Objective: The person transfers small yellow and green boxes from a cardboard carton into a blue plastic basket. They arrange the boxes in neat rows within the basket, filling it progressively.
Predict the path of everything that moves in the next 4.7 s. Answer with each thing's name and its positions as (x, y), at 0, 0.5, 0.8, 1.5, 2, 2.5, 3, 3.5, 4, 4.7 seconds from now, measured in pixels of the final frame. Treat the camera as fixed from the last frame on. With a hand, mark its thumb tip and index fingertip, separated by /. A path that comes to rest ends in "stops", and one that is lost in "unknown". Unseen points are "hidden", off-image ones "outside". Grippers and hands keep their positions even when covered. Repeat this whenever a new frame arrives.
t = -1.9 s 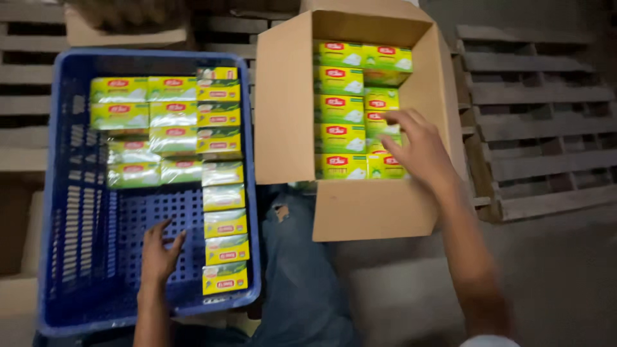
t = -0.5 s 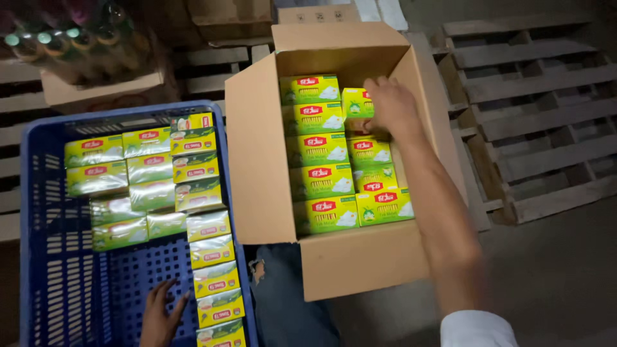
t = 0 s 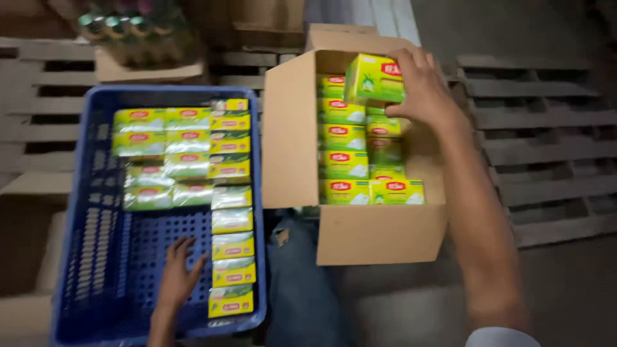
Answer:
green and yellow tea box: (380, 80) (206, 151) (176, 219) (158, 241) (130, 189) (135, 170) stops
left hand: (204, 258)/(194, 240) (168, 258)/(153, 230) (163, 255)/(126, 217) (158, 260)/(145, 225) (138, 184)/(139, 180) (141, 181)/(141, 151) (129, 190)/(139, 153) (165, 188)/(145, 151) (170, 188)/(146, 150) (193, 230)/(178, 204)
right hand: (389, 113)/(389, 60) (236, 184)/(196, 128) (210, 234)/(170, 201) (162, 248)/(136, 217) (166, 244)/(157, 217) (180, 251)/(168, 227) (181, 254)/(169, 230) (181, 259)/(171, 233) (179, 258)/(172, 233) (187, 259)/(171, 236)

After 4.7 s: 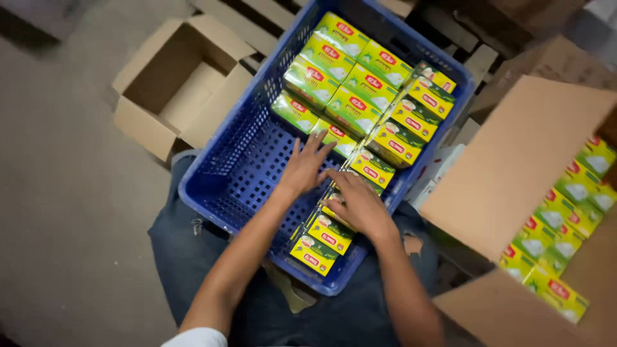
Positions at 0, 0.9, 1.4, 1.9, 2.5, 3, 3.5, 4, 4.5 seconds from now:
green and yellow tea box: (557, 293) (557, 293) (552, 299) (560, 287) (603, 283) outside (358, 194) (309, 179) (323, 136)
left hand: (330, 173)/(335, 142) (309, 208)/(309, 190) (300, 200)/(299, 184) (304, 202)/(302, 186) (303, 202)/(304, 184) (300, 199)/(300, 177) (299, 202)/(297, 167) (300, 198)/(312, 161) (324, 140)/(336, 125)
right hand: (326, 203)/(325, 172) (598, 322)/outside (552, 319)/(565, 279) (549, 313)/(576, 264) (582, 314)/outside outside (364, 231)/(372, 174) (312, 199)/(311, 147) (360, 151)/(371, 129)

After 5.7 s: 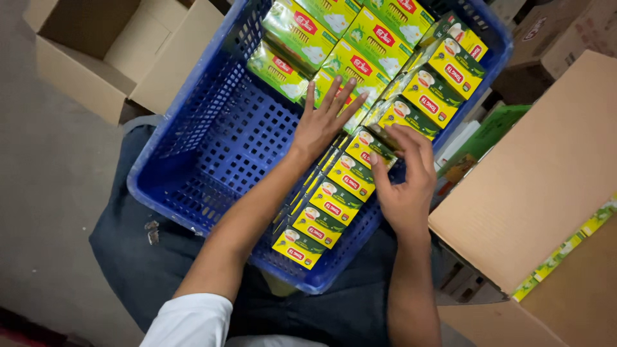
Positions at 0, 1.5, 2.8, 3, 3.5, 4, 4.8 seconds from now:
green and yellow tea box: (578, 212) (578, 212) (578, 212) (578, 212) (585, 215) (601, 219) outside
left hand: (339, 108)/(367, 95) (292, 176)/(340, 150) (263, 202)/(271, 167) (262, 199)/(269, 166) (260, 198)/(265, 164) (260, 198)/(265, 164) (266, 195)/(269, 161)
right hand: (373, 152)/(388, 127) (440, 288)/(450, 274) outside/(593, 223) outside/(594, 226) outside/(611, 225) outside outside

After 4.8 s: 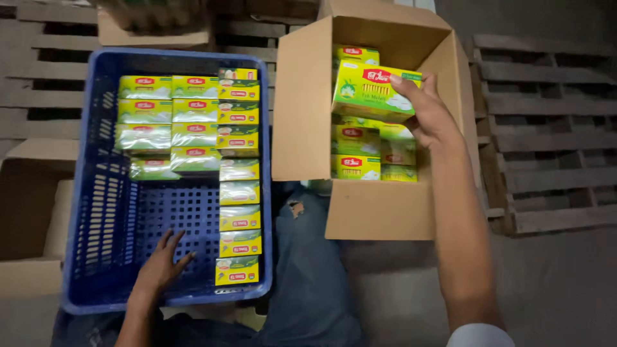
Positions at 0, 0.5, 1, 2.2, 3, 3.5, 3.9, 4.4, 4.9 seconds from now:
green and yellow tea box: (378, 90) (220, 151) (176, 208) (136, 164) (138, 165) (131, 167) (139, 167) (142, 165) (143, 161)
left hand: (193, 255)/(183, 231) (169, 237)/(153, 212) (184, 230)/(156, 201) (149, 159)/(146, 151) (159, 168)/(151, 143) (184, 180)/(139, 150) (162, 160)/(139, 184) (169, 160)/(146, 182) (189, 158)/(144, 150)
right hand: (395, 78)/(414, 83) (215, 151)/(242, 115) (142, 217)/(164, 173) (166, 189)/(173, 160) (167, 199)/(169, 173) (165, 203)/(166, 179) (169, 202)/(169, 177) (171, 203)/(169, 182) (171, 207)/(169, 184)

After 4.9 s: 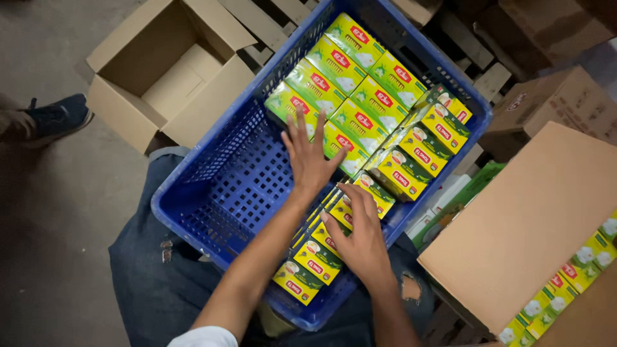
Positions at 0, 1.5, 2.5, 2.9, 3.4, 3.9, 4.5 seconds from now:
green and yellow tea box: (541, 292) (541, 292) (535, 282) (540, 279) (547, 281) outside (393, 237)
left hand: (349, 147)/(323, 112) (310, 236)/(311, 212) (309, 248)/(310, 227) (311, 248)/(313, 229) (313, 251)/(317, 232) (309, 254)/(313, 239) (306, 251)/(305, 216)
right hand: (326, 214)/(337, 186) outside/(342, 346) (537, 311)/(553, 277) (531, 311)/(566, 266) (540, 313)/(570, 280) outside (401, 273)/(434, 223)

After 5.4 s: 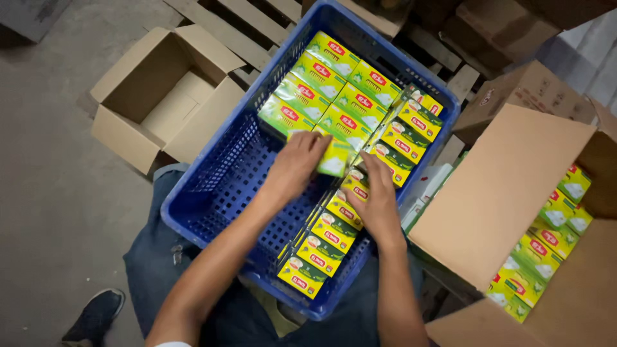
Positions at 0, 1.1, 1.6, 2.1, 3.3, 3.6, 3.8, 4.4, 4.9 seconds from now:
green and yellow tea box: (323, 152) (381, 76) (381, 75) (385, 72) (391, 71) stops
green and yellow tea box: (559, 205) (559, 205) (559, 205) (559, 205) (559, 205) (559, 205) (559, 205) (547, 209) outside
left hand: (314, 165)/(329, 137) (371, 86)/(400, 72) (379, 96)/(405, 77) (379, 117)/(413, 85) (288, 238)/(295, 217) (293, 232)/(299, 219) (287, 234)/(293, 219) (293, 234)/(297, 218) (291, 239)/(296, 223)
right hand: (346, 189)/(360, 151) (352, 194)/(371, 162) (352, 193)/(371, 162) (358, 190)/(376, 161) (572, 316)/(584, 296) (561, 261)/(580, 239) (542, 240)/(583, 208) (526, 236)/(556, 214) (589, 266)/outside

